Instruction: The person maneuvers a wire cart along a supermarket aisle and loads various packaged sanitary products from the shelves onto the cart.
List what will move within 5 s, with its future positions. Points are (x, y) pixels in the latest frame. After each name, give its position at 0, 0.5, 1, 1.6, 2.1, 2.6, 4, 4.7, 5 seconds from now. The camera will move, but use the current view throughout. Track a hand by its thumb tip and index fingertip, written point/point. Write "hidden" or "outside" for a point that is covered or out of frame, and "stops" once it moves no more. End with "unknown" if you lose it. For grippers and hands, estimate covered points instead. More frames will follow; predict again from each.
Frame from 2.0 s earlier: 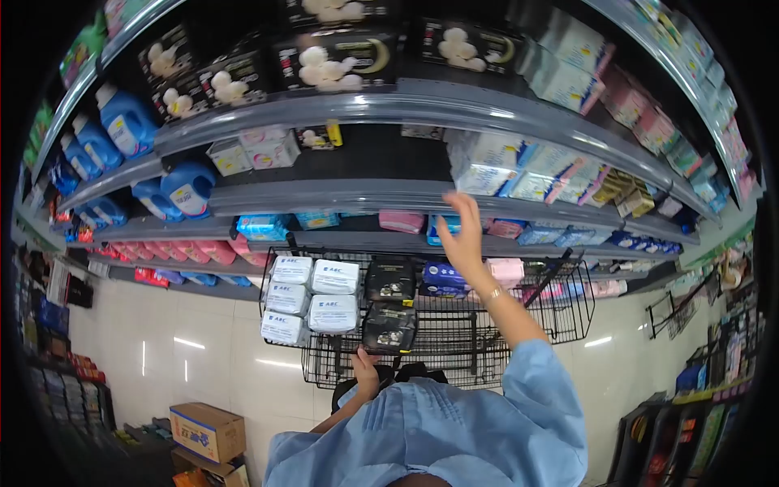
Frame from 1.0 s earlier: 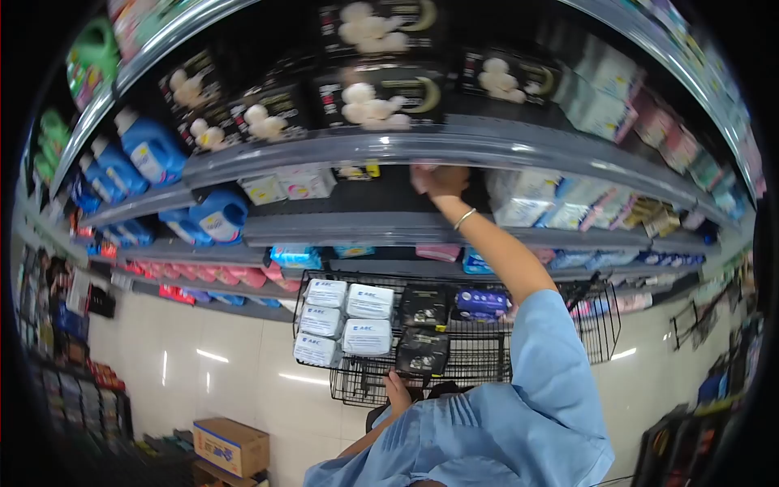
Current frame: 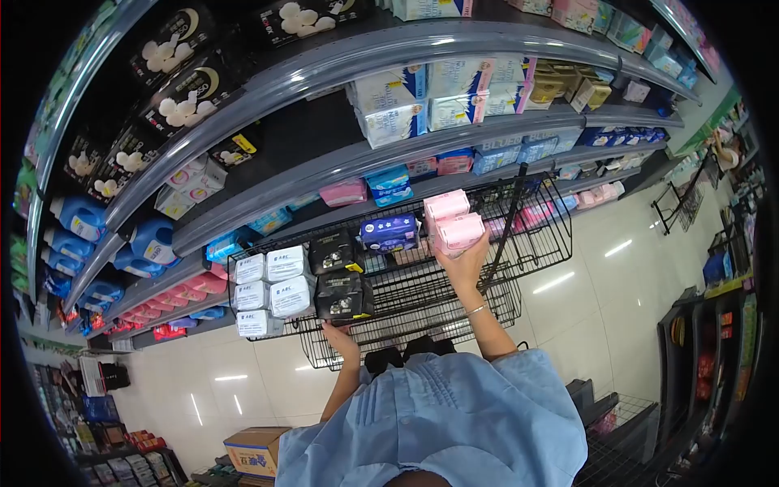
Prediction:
white pad pack with blue edge: (389, 89) (389, 89) (389, 89) (389, 92) (372, 96) (294, 227) (493, 205) (498, 200) (498, 200)
left hand: (324, 324)/(328, 318) (323, 323)/(332, 318) (321, 332)/(307, 332) (378, 122)/(341, 88) (368, 113)/(338, 86) (289, 235)/(256, 215) (519, 282)/(509, 267) (404, 180)/(355, 159) (393, 140)/(342, 111)
right hand: (441, 249)/(489, 228) (433, 236)/(486, 213) (392, 111)/(431, 89) (400, 117)/(429, 85) (391, 124)/(411, 88) (324, 251)/(342, 194) (508, 222)/(504, 195) (532, 243)/(533, 230) (533, 263)/(535, 252)

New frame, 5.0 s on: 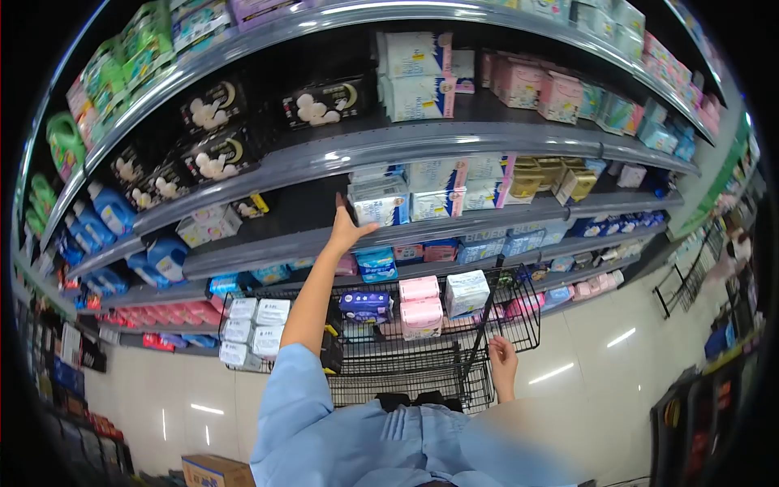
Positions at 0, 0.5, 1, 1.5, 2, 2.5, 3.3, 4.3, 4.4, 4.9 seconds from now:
white pad pack with blue edge: (381, 207) (341, 210) (477, 325) (475, 315) (473, 321) stops
white pad pack with pink edge: (436, 175) (436, 175) (436, 175) (436, 175) (436, 175) (435, 176) (514, 278) (495, 278) stops
white pad pack with pink edge: (437, 205) (437, 205) (437, 205) (437, 205) (437, 205) (437, 205) (437, 205) (437, 205) (439, 202) (454, 202)
left hand: (376, 226)/(340, 194) (345, 227)/(311, 210) (473, 340)/(466, 302) (480, 337)/(481, 305) (435, 220)/(405, 184) (422, 187)/(399, 164) (509, 288)/(501, 259) (451, 210)/(429, 185) (437, 214)/(418, 188) (451, 227)/(428, 214)
right hand: (492, 348)/(495, 338) (469, 368)/(473, 357) (508, 335)/(501, 324) (491, 327)/(492, 319) (493, 357)/(499, 347) (501, 370)/(508, 360) (502, 360)/(515, 346) (503, 372)/(509, 362) (498, 371)/(504, 360) (486, 380)/(493, 370)

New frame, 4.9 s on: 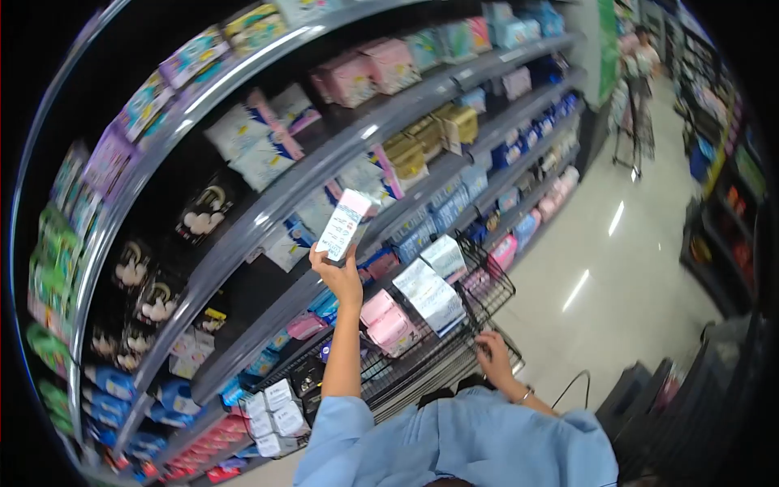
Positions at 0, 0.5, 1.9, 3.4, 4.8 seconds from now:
white pad pack with pink edge: (346, 224) (470, 258) (462, 264) (456, 270) (456, 270)
white pad pack with purple edge: (364, 169) (364, 169) (364, 169) (357, 175) (383, 480)
left hand: (353, 247)/(325, 250) (466, 258)/(448, 237) (465, 277)/(439, 243) (413, 374)/(394, 360) (394, 485)/outside
right hand: (478, 352)/(478, 340) (490, 354)/(491, 344) (493, 349)/(493, 339) (346, 184)/(380, 145) (432, 474)/(405, 449)

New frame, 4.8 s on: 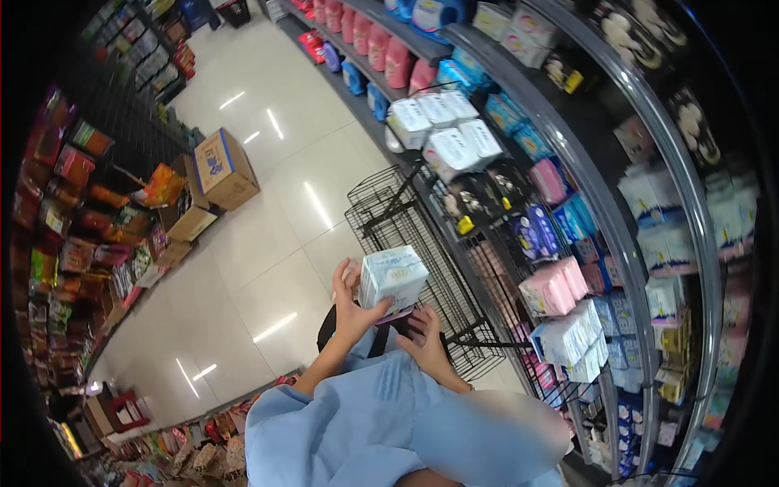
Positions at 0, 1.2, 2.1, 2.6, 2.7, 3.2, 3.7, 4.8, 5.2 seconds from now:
white pad pack with purple edge: (393, 281) (388, 188) (394, 184) stops
white pad pack with purple edge: (665, 300) (665, 300) (665, 300) (665, 300) (665, 300) (665, 300) (665, 300) (641, 292) (364, 211)
left hand: (390, 300)/(351, 262) (304, 253)/(302, 253) (314, 242)/(310, 240) (332, 241)/(337, 234) (340, 237)/(346, 229) (419, 296)/(429, 289) (461, 352)/(473, 344) (464, 332)/(479, 320) (338, 232)/(337, 202)
right hand: (396, 340)/(428, 304) (383, 192)/(399, 184) (374, 224)/(387, 213) (360, 245)/(364, 241) (369, 239)/(374, 235) (497, 296)/(500, 290) (659, 322)/(682, 315) (625, 317)/(662, 309) (354, 227)/(404, 201)

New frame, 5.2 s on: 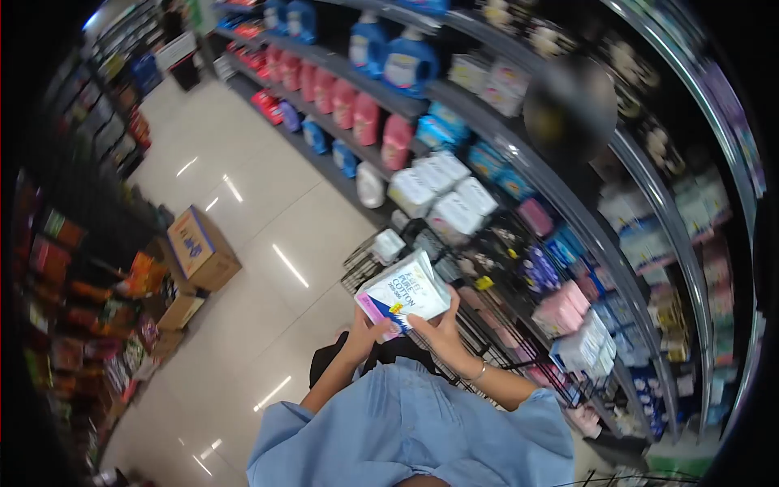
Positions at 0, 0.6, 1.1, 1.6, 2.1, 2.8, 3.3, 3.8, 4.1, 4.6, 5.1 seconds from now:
white pad pack with purple edge: (403, 296) (364, 315) (378, 268) (372, 261) stops
gold and white pad pack: (665, 312) (665, 312) (665, 312) (665, 312) (665, 312) (665, 312) (665, 312) (665, 312) (665, 312) (661, 319) (577, 377)
left hand: (393, 325)/(375, 292) (347, 318)/(337, 307) (327, 361)/(322, 362) (342, 353)/(339, 351) (339, 356)/(333, 351) (332, 314)/(330, 308) (418, 349)/(424, 344) (488, 378)/(488, 368) (493, 377)/(495, 368) (465, 398)/(466, 390) (458, 382)/(460, 372)
right hand: (413, 320)/(446, 283) (365, 317)/(377, 299) (375, 274)/(383, 251) (366, 267)/(374, 247) (364, 267)/(376, 247) (391, 331)/(392, 334) (419, 362)/(419, 365) (541, 396)/(538, 381) (656, 333)/(666, 325) (661, 328)/(674, 323) (587, 398)/(597, 386)

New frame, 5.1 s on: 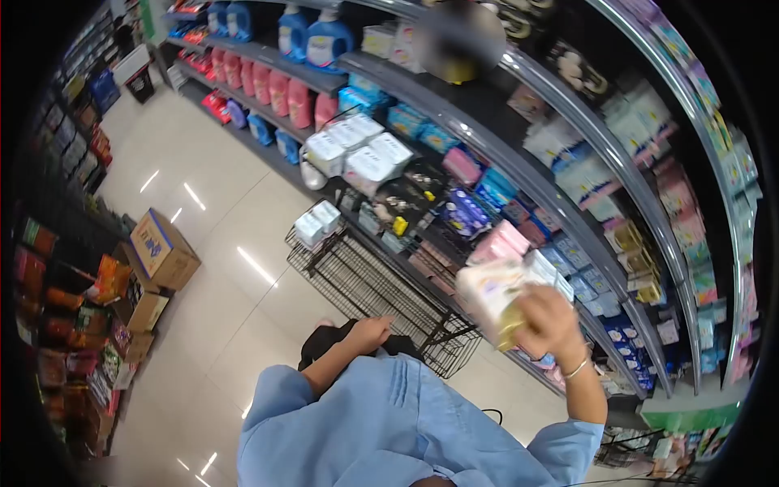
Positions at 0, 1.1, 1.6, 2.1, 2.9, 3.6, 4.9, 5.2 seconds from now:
gold and white pad pack: (498, 300) (350, 244) (346, 237) stops
left hand: (389, 332)/(391, 322) (299, 355)/(304, 355) (321, 351)/(325, 350) (319, 353)/(321, 350) (290, 324)/(288, 321) (329, 282)/(332, 280) (469, 353)/(469, 350) (426, 335)/(424, 333)
right hand: (515, 323)/(520, 302) (349, 247)/(349, 228) (346, 240)/(342, 223) (342, 243)/(346, 223) (316, 326)/(315, 321) (401, 367)/(400, 371) (531, 412)/(530, 409) (612, 333)/(616, 329)

